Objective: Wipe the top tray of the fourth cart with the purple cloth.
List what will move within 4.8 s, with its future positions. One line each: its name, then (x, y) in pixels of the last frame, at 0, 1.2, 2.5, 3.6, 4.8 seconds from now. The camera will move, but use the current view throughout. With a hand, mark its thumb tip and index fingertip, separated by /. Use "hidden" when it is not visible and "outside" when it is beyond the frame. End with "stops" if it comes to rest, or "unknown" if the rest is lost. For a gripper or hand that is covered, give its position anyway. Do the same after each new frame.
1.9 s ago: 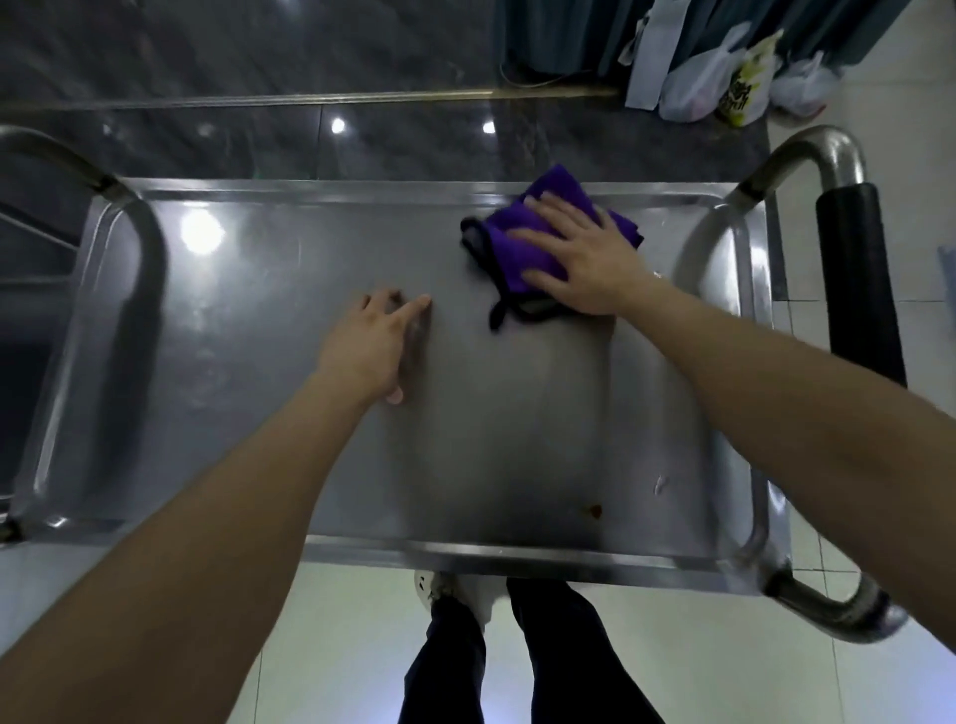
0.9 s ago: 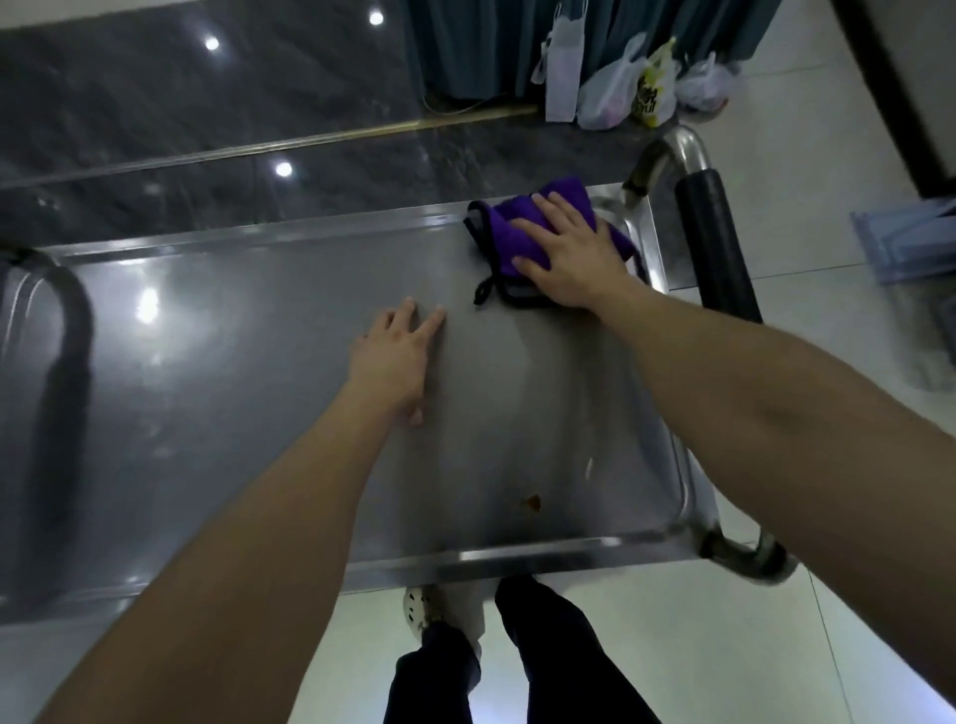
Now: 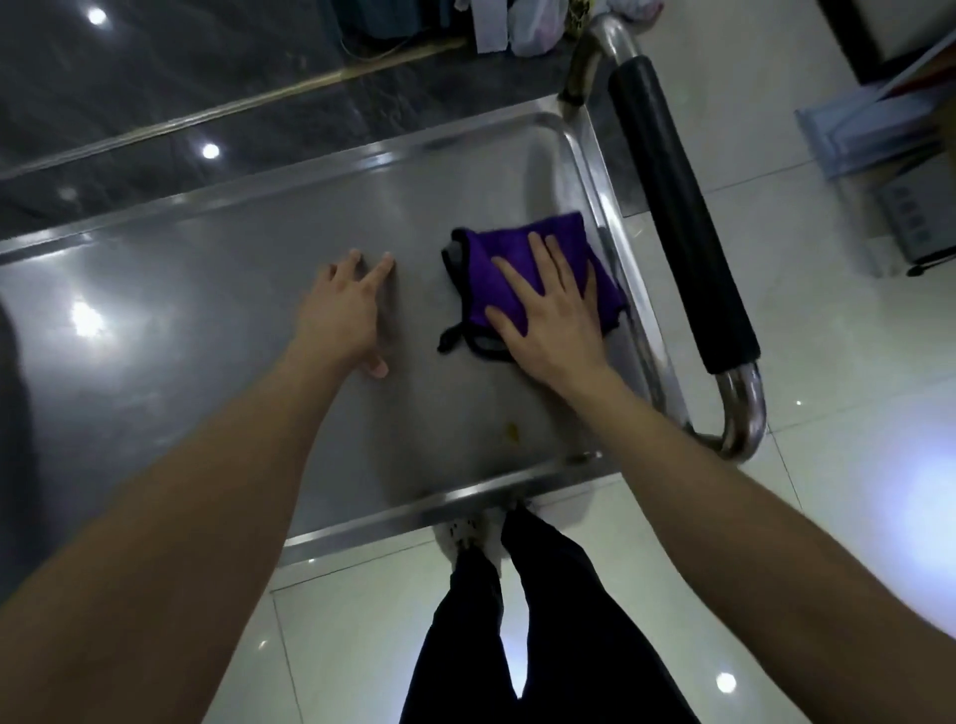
purple cloth with black trim: (533, 284) (506, 153) (386, 275) (326, 407) (140, 428)
left hand: (393, 380)/(387, 249) (391, 374)/(386, 242) (279, 434)/(248, 312) (190, 465)/(111, 364) outside
right hand: (493, 310)/(506, 257) (458, 159)/(482, 116) (335, 302)/(346, 240) (280, 443)/(280, 379) (93, 472)/(91, 418)

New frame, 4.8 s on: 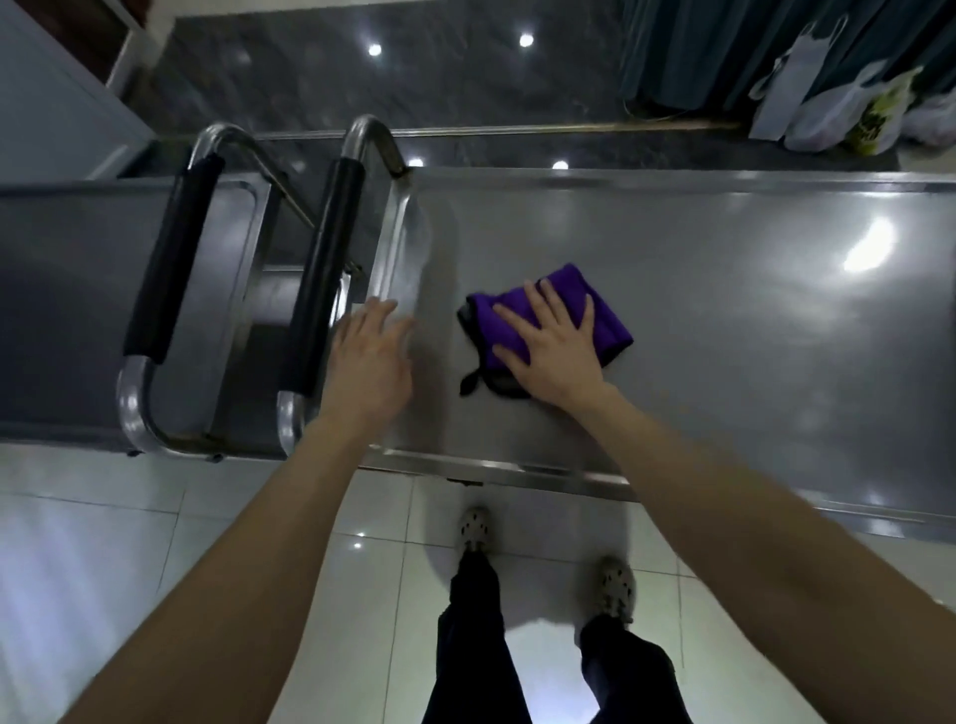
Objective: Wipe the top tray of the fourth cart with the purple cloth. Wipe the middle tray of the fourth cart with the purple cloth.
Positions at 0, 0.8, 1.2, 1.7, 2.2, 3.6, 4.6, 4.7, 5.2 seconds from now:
purple cloth with black trim: (544, 328) (447, 355) (449, 292) (507, 450) (501, 488) (432, 637) (480, 458) (484, 450) (482, 445)
left hand: (398, 363)/(407, 320) (350, 312)/(359, 251) (351, 301)/(350, 238) (452, 404)/(438, 385) (450, 507)/(431, 464) (379, 594)/(369, 578) (445, 462)/(437, 452) (423, 478)/(403, 478) (401, 435)/(403, 446)
right hand: (500, 349)/(504, 308) (399, 385)/(399, 339) (392, 313)/(410, 276) (512, 439)/(531, 400) (547, 484)/(554, 458) (507, 634)/(513, 600) (486, 453)/(499, 427) (471, 458)/(485, 427) (446, 457)/(459, 414)

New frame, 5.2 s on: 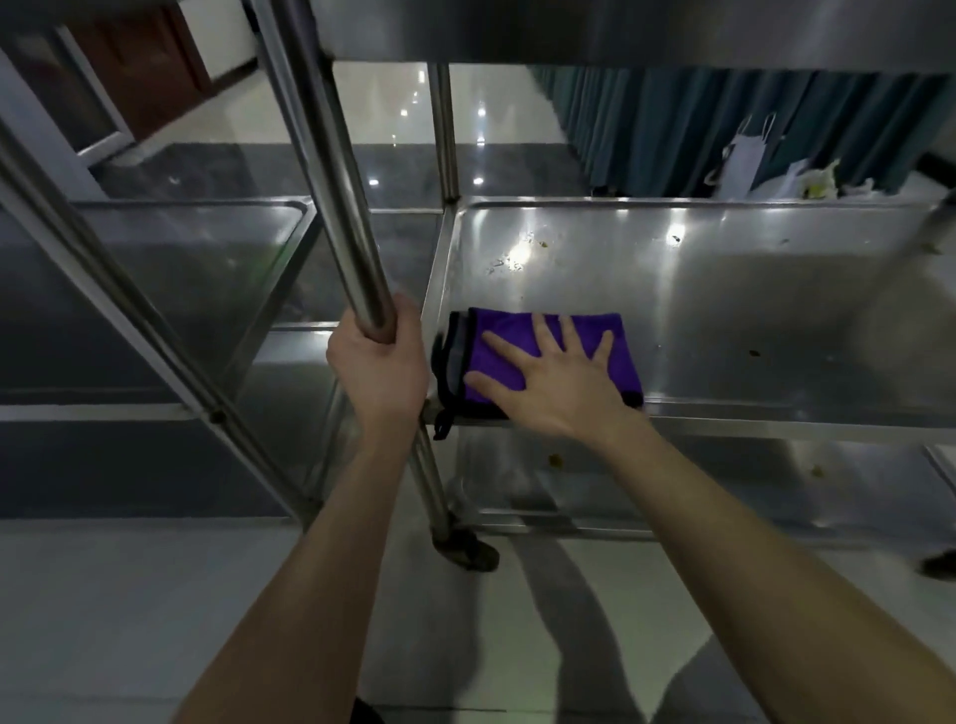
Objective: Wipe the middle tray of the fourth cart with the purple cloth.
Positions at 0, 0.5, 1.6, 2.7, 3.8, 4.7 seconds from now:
purple cloth with black trim: (538, 363) (501, 298) (613, 351) (636, 291) (913, 354) (844, 312)
left hand: (396, 295)/(392, 345) (398, 297)/(395, 333) (397, 304)/(392, 340) (571, 315)/(531, 290) (795, 330)/(731, 299) (799, 332)/(736, 294)
right hand: (475, 372)/(489, 325) (448, 308)/(464, 280) (566, 365)/(570, 324) (579, 297)/(595, 265) (874, 356)/(865, 317) (792, 314)/(790, 284)

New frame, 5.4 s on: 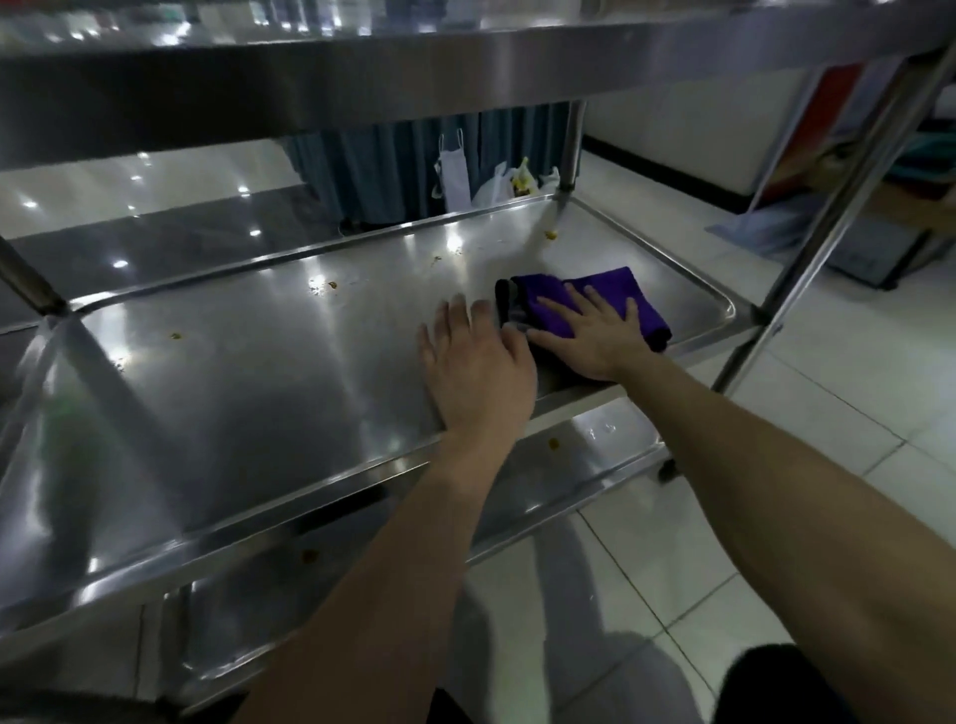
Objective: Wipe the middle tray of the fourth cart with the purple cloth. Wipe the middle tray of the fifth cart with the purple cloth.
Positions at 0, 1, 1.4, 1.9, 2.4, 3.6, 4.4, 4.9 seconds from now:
purple cloth with black trim: (583, 316) (627, 277) (645, 296) (612, 265) (700, 335) outside outside outside
left hand: (501, 331)/(477, 306) (559, 327)/(497, 308) (543, 327)/(492, 310) (547, 322)/(497, 304) (579, 347)/(563, 327) outside outside outside
right hand: (532, 332)/(544, 297) (595, 288)/(582, 259) (616, 312)/(596, 282) (583, 282)/(575, 253) (697, 361)/(660, 340) outside outside outside

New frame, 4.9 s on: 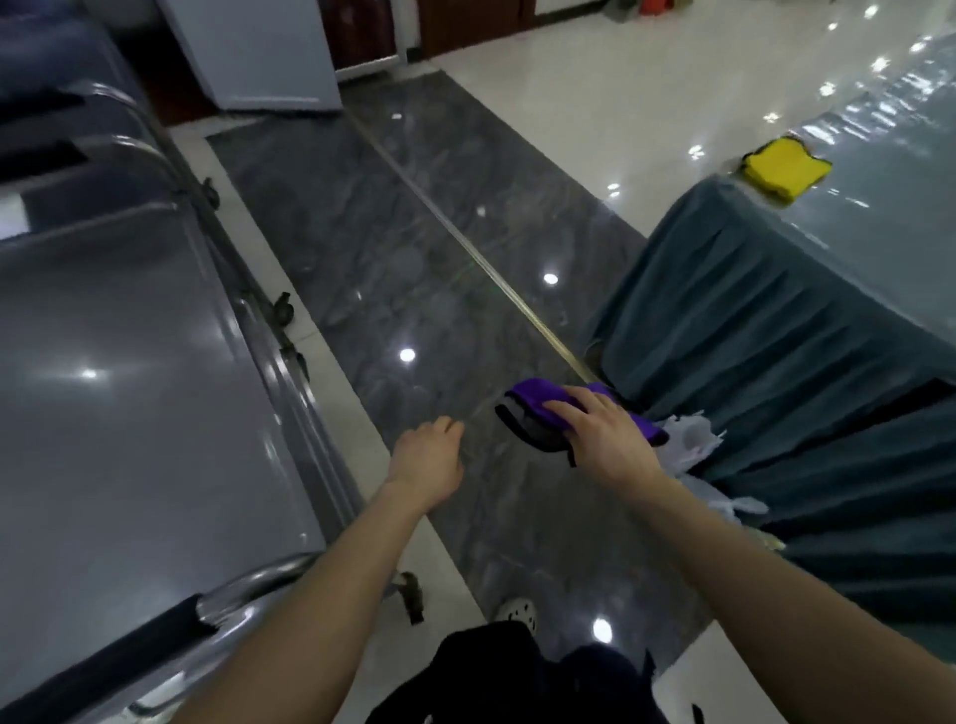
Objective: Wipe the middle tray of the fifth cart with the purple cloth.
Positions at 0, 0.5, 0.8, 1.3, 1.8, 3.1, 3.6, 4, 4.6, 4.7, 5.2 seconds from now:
purple cloth with black trim: (569, 415) (416, 297) (370, 324) (356, 433) (332, 463) (328, 529) (323, 530) (245, 615) (295, 552) (256, 576) (297, 496)
left hand: (455, 454)/(459, 428) (378, 385)/(344, 369) (383, 407)/(342, 420) (416, 497)/(395, 520) (327, 494)/(327, 498) (341, 541)/(319, 550) (327, 586)/(354, 583) (341, 584)/(369, 571) (348, 576)/(376, 566) stops
right hand: (566, 432)/(550, 402) (425, 302)/(402, 297) (384, 323)/(357, 330) (364, 427)/(340, 444) (355, 462)/(322, 479) (314, 524)/(301, 535) (343, 548)/(308, 564) (273, 645)/(228, 659) (311, 575)/(277, 589) (279, 603)/(238, 612) (313, 517)/(279, 523)

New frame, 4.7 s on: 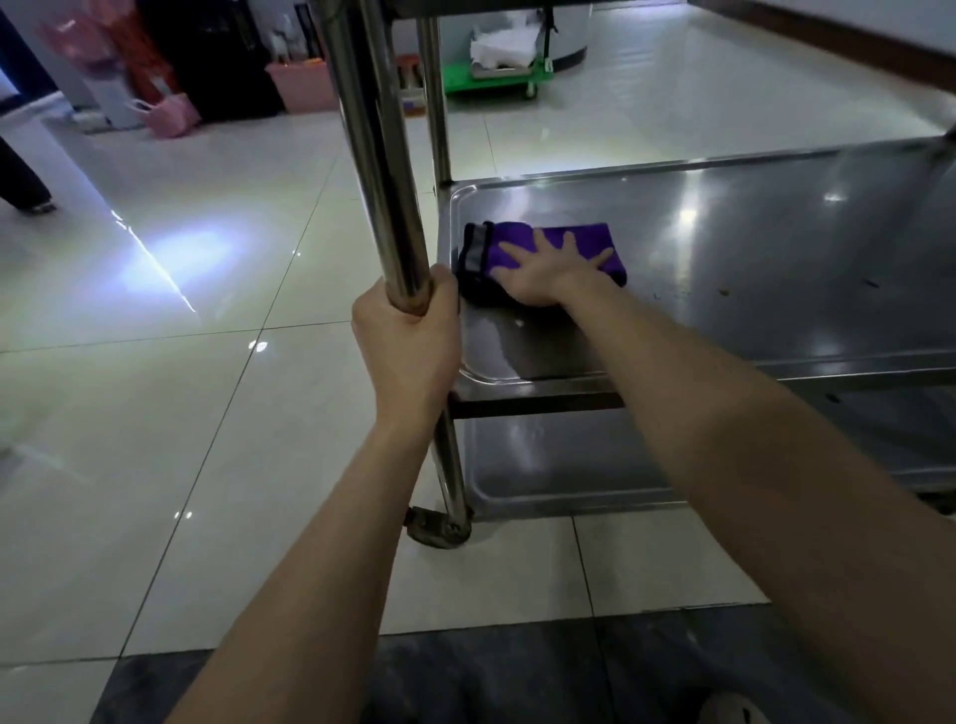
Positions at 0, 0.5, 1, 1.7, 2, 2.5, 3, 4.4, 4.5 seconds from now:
purple cloth with black trim: (539, 261) (647, 318) (708, 323) (603, 244) (701, 309) (863, 316) (724, 231) (801, 216) (828, 240)
left hand: (445, 273)/(427, 320) (441, 273)/(422, 322) (576, 294)/(557, 272) (562, 302)/(516, 283) (564, 299)/(521, 290) (733, 275)/(676, 260) (731, 284)/(674, 260) (861, 276)/(783, 245) (858, 270)/(780, 242)
right hand: (489, 270)/(506, 244) (597, 328)/(606, 295) (648, 336)/(660, 300) (563, 265)/(556, 239) (682, 346)/(641, 306) (830, 342)/(789, 298) (686, 243)/(679, 219) (764, 227)/(750, 206) (799, 253)/(778, 229)

